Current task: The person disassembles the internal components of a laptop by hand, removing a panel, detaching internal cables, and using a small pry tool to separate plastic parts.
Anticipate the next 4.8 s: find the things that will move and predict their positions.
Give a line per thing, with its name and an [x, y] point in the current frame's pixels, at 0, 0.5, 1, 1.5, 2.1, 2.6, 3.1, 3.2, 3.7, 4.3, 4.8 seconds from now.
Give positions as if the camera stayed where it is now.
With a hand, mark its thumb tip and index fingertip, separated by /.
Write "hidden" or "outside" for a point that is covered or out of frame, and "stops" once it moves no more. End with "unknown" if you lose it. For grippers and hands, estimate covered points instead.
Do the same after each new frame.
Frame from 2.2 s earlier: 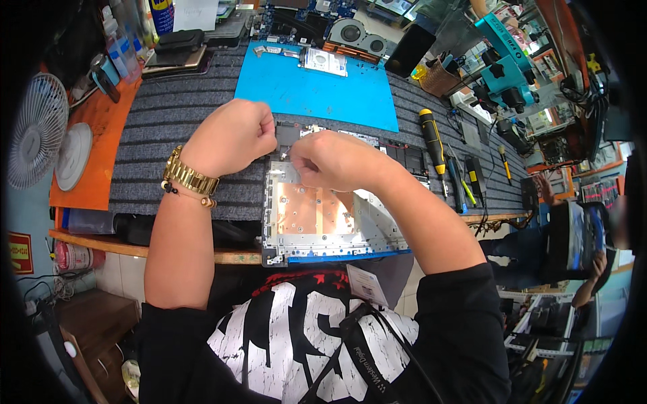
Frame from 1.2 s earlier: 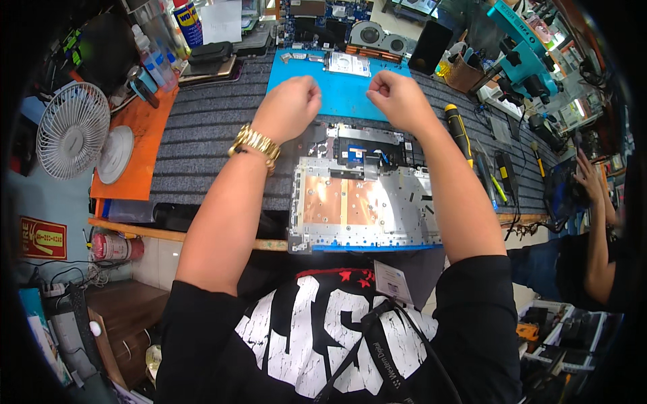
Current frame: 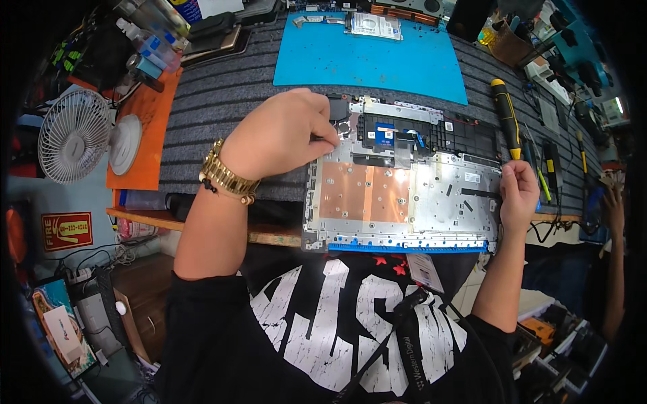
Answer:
left hand: [325, 146]/[332, 138] [322, 154]/[323, 144] [322, 158]/[331, 146] [318, 162]/[326, 152] [323, 170]/[331, 155] [332, 206]/[334, 200] [333, 202]/[329, 202] [333, 202]/[331, 198] [330, 178]/[327, 173] [329, 62]/[321, 58] [335, 53]/[327, 48]
right hand: [506, 166]/[505, 168] [505, 174]/[505, 174] [509, 177]/[508, 177] [511, 180]/[510, 178] [516, 175]/[514, 175] [515, 174]/[513, 173] [514, 173]/[512, 171] [514, 173]/[512, 171] [513, 172]/[511, 170] [504, 167]/[503, 167] [500, 164]/[498, 165]

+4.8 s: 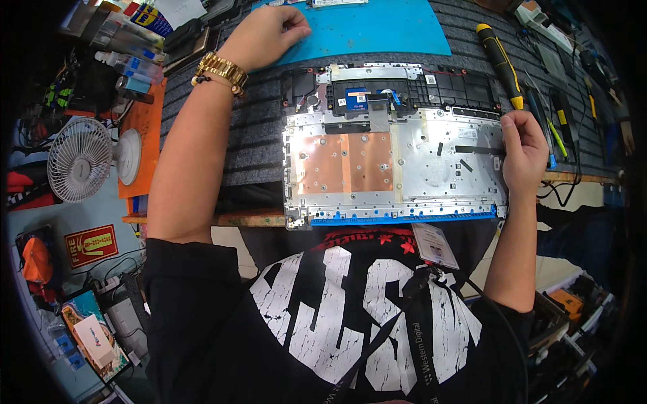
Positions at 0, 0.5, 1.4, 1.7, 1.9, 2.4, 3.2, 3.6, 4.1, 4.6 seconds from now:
blue and black utility knife: [540, 115] [540, 115] [540, 115] [540, 115] [540, 115] [540, 115] [535, 107] [539, 141] [499, 153] [507, 163]
left hand: [303, 31]/[297, 28] [337, 132]/[341, 122] [356, 172]/[354, 168] [348, 119]/[344, 115] [320, 38]/[312, 36] [305, 18]/[303, 13] [304, 83]/[305, 67] [311, 92]/[307, 74] stops
right hand: [503, 118]/[502, 119] [503, 117]/[501, 118] [503, 115]/[501, 116] [503, 115]/[501, 115] [502, 115]/[501, 115] [499, 115]/[498, 115] [534, 111]/[541, 93] [544, 138]/[542, 110] [504, 162]/[489, 134] [506, 166]/[499, 138]

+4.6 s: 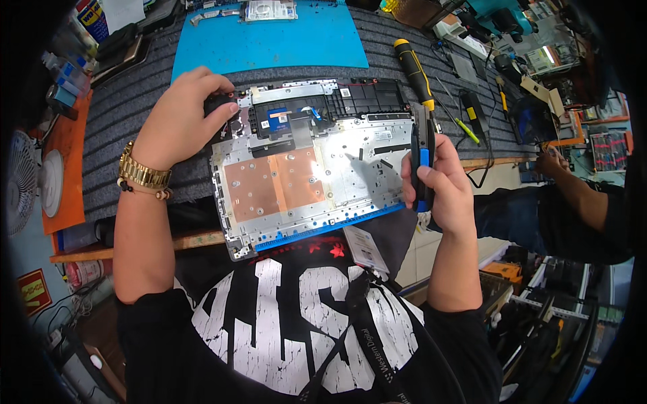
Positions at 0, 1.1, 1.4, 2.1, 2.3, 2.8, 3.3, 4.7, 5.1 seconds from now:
blue and black utility knife: [423, 157] [451, 137] [372, 152] [349, 157] [349, 157] [345, 159] [357, 156] [366, 157] [367, 155]
left hand: [231, 107]/[228, 89] [271, 97]/[261, 72] [304, 128]/[281, 78] [311, 150]/[288, 90] [310, 151]/[288, 90] [310, 154]/[291, 93] [312, 154]/[290, 94] [314, 149]/[289, 99] [314, 151]/[289, 91]
right hand: [423, 159]/[414, 137] [460, 108]/[449, 108] [369, 161]/[362, 139] [355, 169]/[346, 151] [356, 168]/[345, 148] [352, 166]/[341, 147] [351, 159]/[344, 143] [364, 162]/[354, 144] [365, 160]/[355, 143]

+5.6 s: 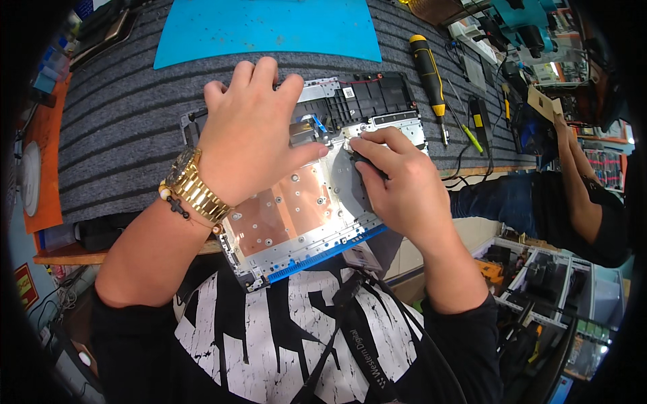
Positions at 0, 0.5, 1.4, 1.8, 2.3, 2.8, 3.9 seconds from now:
blue and black utility knife: [371, 164] [368, 163] [385, 152] [378, 159] [374, 160] [368, 160] [376, 145]
left hand: [313, 151]/[292, 83] [312, 151]/[292, 83] [314, 145]/[288, 96] [315, 147]/[290, 94] [315, 148]/[291, 94] [312, 155]/[292, 85] [316, 149]/[291, 94]
right hand: [364, 166]/[356, 147] [363, 166]/[353, 142] [374, 160]/[367, 132] [367, 163]/[359, 140] [365, 162]/[357, 143] [359, 160]/[354, 141] [363, 147]/[352, 133]

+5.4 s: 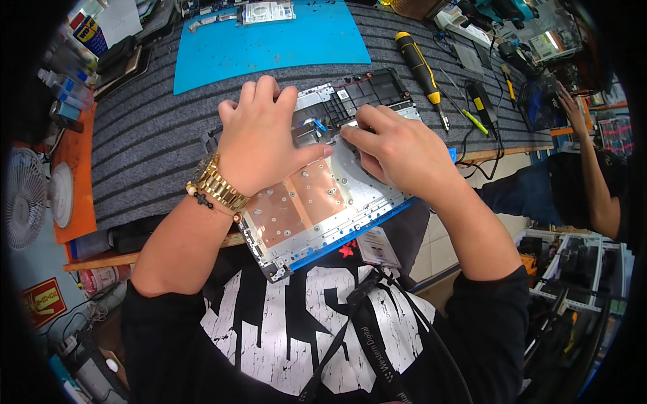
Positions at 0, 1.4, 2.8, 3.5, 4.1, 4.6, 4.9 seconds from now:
blue and black utility knife: [389, 144] [374, 137] [398, 146] [381, 158] stops
left hand: [319, 152]/[290, 94] [319, 152]/[288, 98] [320, 153]/[289, 95] [318, 160]/[295, 101] [324, 161]/[297, 97] [327, 166]/[301, 99] [328, 165]/[300, 103]
right hand: [367, 151]/[350, 135] [365, 144]/[352, 129] [386, 150]/[377, 145] [374, 163]/[370, 142] [376, 160]/[370, 143] stops

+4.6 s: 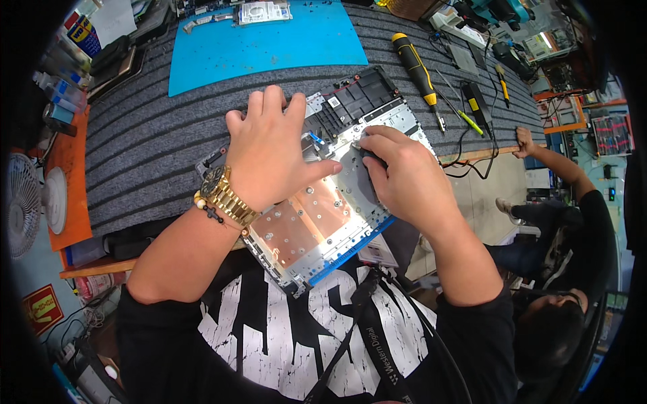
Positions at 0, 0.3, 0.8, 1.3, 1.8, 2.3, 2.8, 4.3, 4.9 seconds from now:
blue and black utility knife: [375, 158] [375, 157] [382, 148] [398, 149] [389, 144] [384, 148] [409, 130] [387, 150] [378, 151]
right hand: [372, 158]/[368, 147] [370, 159]/[367, 147] [372, 151]/[366, 137] [373, 158]/[366, 141] [378, 152]/[369, 131] [379, 153]/[372, 137] [378, 147]/[364, 136] stops

